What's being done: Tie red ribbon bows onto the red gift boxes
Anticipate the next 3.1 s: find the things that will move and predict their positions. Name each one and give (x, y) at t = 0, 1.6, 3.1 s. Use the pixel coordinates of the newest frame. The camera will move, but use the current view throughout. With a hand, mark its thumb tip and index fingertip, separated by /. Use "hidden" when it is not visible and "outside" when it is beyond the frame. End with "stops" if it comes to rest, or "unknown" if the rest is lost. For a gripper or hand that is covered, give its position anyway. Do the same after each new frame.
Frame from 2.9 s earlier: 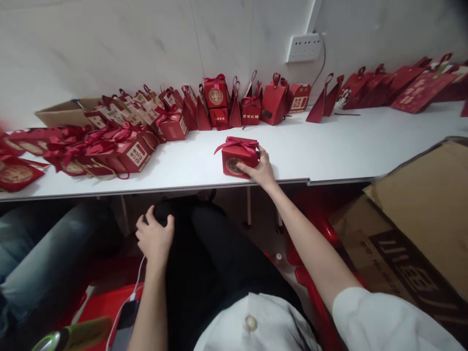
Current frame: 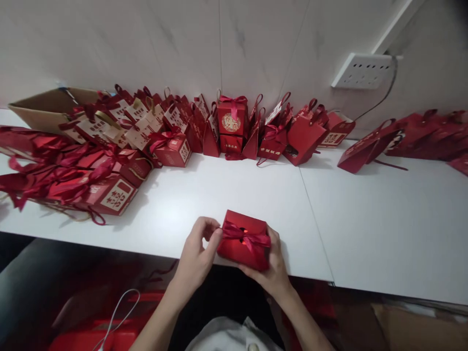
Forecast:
red gift box with gold emblem and bow: (244, 240) (220, 261) hidden
left hand: (219, 229)/(219, 231) (201, 318)/(213, 313) outside
right hand: (240, 262)/(266, 223) (238, 271)/(259, 239) unknown

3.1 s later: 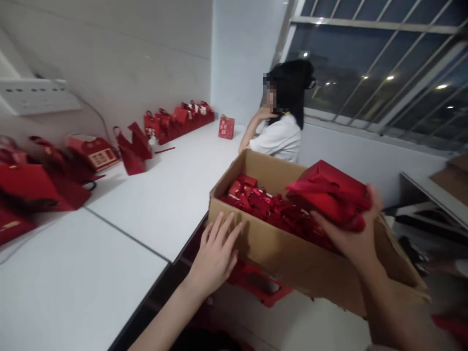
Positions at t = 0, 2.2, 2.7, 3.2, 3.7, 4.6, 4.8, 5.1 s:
left hand: (233, 246)/(240, 223) (132, 343)/(146, 308) unknown

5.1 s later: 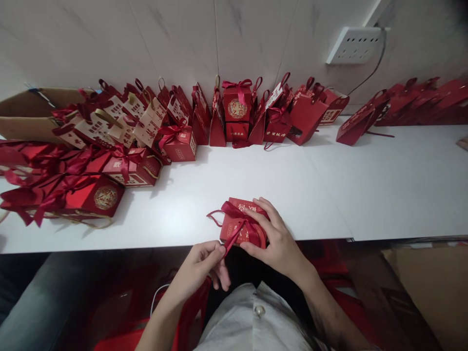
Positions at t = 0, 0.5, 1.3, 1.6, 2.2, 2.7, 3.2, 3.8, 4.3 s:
red gift box with gold characters and red cord: (244, 223) (245, 223) (248, 224) (249, 224) (253, 227) (271, 220) (283, 225) (351, 224) hidden
left hand: (229, 243)/(224, 264) (213, 200)/(215, 206) (224, 214)/(220, 230) (226, 215)/(221, 229) (236, 210)/(235, 213) (282, 251)/(294, 251) (291, 260)/(306, 265) (293, 222)/(287, 228) (453, 283)/(467, 282)
right hand: (242, 241)/(244, 209) (275, 212)/(274, 212) (269, 211)/(274, 227) (269, 211)/(273, 226) (256, 255)/(278, 205) (273, 253)/(307, 207) (289, 259)/(330, 217) (401, 230)/(359, 222) unknown

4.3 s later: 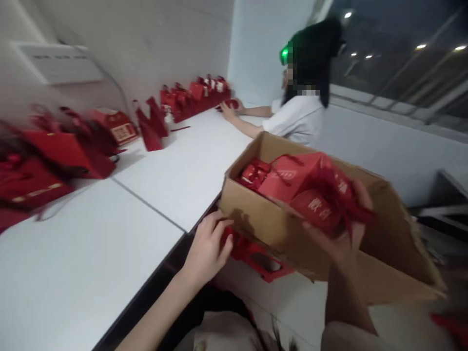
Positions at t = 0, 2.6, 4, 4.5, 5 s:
red gift box with gold rope handles: hidden hidden (16, 324) (50, 295) (49, 297)
right hand: (314, 223)/(369, 182) outside (7, 343)/outside (21, 275)/(32, 250) (10, 305)/(1, 272)

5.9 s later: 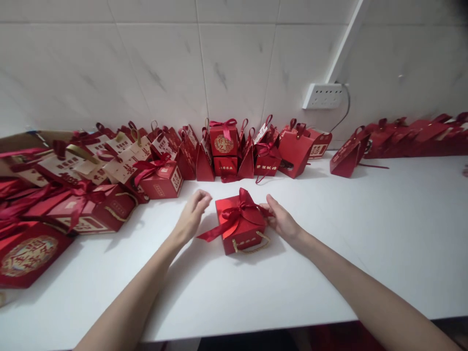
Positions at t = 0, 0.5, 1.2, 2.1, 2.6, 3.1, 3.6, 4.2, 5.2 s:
left hand: (210, 198)/(212, 205) (208, 218)/(201, 225) (205, 207)/(203, 215) (189, 191)/(188, 189) (194, 192)/(192, 191) (198, 192)/(196, 214) (215, 214)/(206, 226) (211, 163)/(203, 180) (238, 176)/(241, 153)
right hand: (266, 194)/(261, 218) (264, 201)/(271, 210) (269, 204)/(280, 214) unknown

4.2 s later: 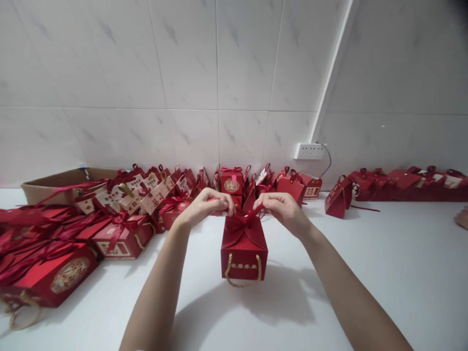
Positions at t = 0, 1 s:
left hand: (229, 204)/(223, 215) (245, 213)/(248, 196)
right hand: (259, 203)/(264, 214) (254, 209)/(255, 220)

